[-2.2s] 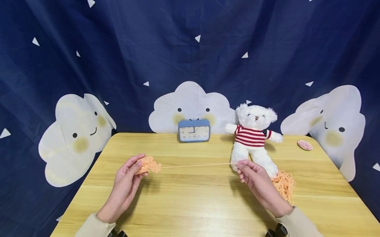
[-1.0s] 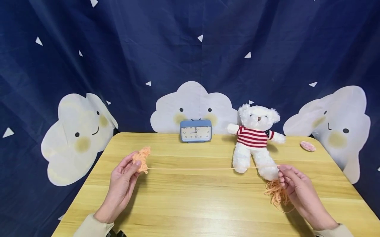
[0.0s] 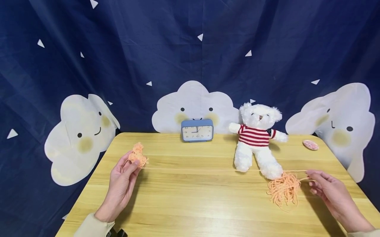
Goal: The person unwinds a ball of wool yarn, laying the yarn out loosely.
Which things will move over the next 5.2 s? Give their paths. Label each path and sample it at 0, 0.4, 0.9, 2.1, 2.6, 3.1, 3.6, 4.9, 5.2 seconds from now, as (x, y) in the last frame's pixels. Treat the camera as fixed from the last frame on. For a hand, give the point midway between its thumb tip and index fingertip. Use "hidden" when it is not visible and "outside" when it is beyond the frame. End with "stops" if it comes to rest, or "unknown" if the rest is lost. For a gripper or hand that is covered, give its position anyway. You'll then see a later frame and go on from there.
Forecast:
peach wool yarn: (138, 156) (137, 158) (140, 158) (147, 158) (146, 158) (147, 160) (145, 161) (147, 162) (143, 167)
left hand: (134, 155) (134, 155) (137, 155) (146, 156) (147, 158) (149, 159) (146, 159) (146, 160) (143, 163)
right hand: (309, 175) (306, 178) (303, 176) (250, 167) (208, 171) (187, 174) (187, 180) (219, 161) (228, 160)

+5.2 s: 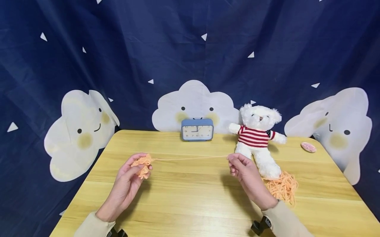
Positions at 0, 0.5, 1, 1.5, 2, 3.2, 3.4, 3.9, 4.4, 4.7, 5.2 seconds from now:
peach wool yarn: (144, 165) (142, 164) (138, 161) (136, 160) (135, 159) (139, 158) stops
left hand: (144, 160) (141, 158) (137, 155) (136, 155) (135, 156) (139, 156) (140, 156) stops
right hand: (228, 159) (245, 158) (264, 161) (285, 169) (300, 177) (303, 173) (296, 168) (249, 171) (208, 178) (191, 178) (179, 180)

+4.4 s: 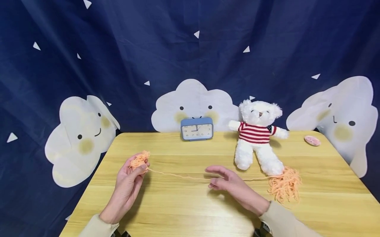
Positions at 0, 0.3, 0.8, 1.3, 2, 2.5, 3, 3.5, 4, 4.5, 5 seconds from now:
right hand: (208, 177) (191, 179) (179, 181) (185, 180) (198, 174) (211, 168) (227, 165) (243, 162) (266, 160) (288, 165) (306, 172)

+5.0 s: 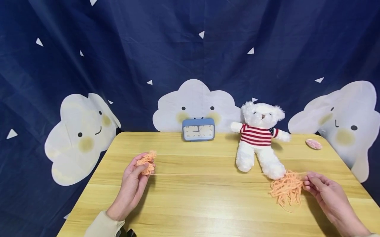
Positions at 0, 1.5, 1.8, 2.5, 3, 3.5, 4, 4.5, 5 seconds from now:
peach wool yarn: (148, 162) (153, 162) (155, 162) (161, 162) (168, 163) (171, 164) (172, 164) (172, 164) (175, 162)
left hand: (146, 158) (151, 158) (153, 158) (160, 158) (166, 159) (169, 160) (171, 160) (170, 160) (174, 159)
right hand: (308, 176) (299, 170) (270, 167) (209, 173) (194, 180) (211, 175) (233, 168) (257, 166) (275, 166)

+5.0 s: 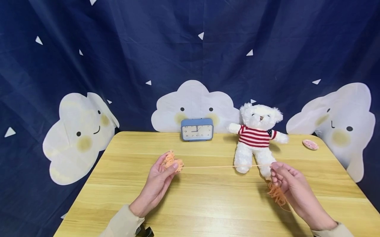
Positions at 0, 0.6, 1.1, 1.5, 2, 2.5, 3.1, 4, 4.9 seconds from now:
peach wool yarn: (173, 163) (175, 166) (173, 172) (172, 169) (173, 173) (173, 169) (175, 170) (177, 169) (182, 171)
left hand: (172, 159) (178, 163) (176, 165) (173, 161) (173, 161) (172, 164) (174, 163) (179, 166) (183, 168)
right hand: (272, 167) (279, 166) (290, 167) (301, 168) (314, 169) (319, 172) (303, 175) (247, 169) (204, 175)

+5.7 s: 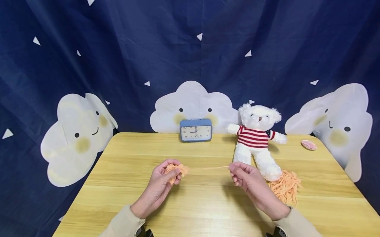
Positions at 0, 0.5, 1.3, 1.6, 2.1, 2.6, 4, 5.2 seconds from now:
peach wool yarn: (176, 171) (171, 170) (168, 171) (167, 171) (169, 169) (170, 169) (172, 169) (166, 170)
left hand: (179, 168) (175, 167) (172, 167) (171, 166) (173, 165) (173, 166) (175, 165) (170, 164)
right hand: (229, 169) (252, 166) (296, 169) (303, 176) (298, 178) (285, 170) (206, 180) (260, 170)

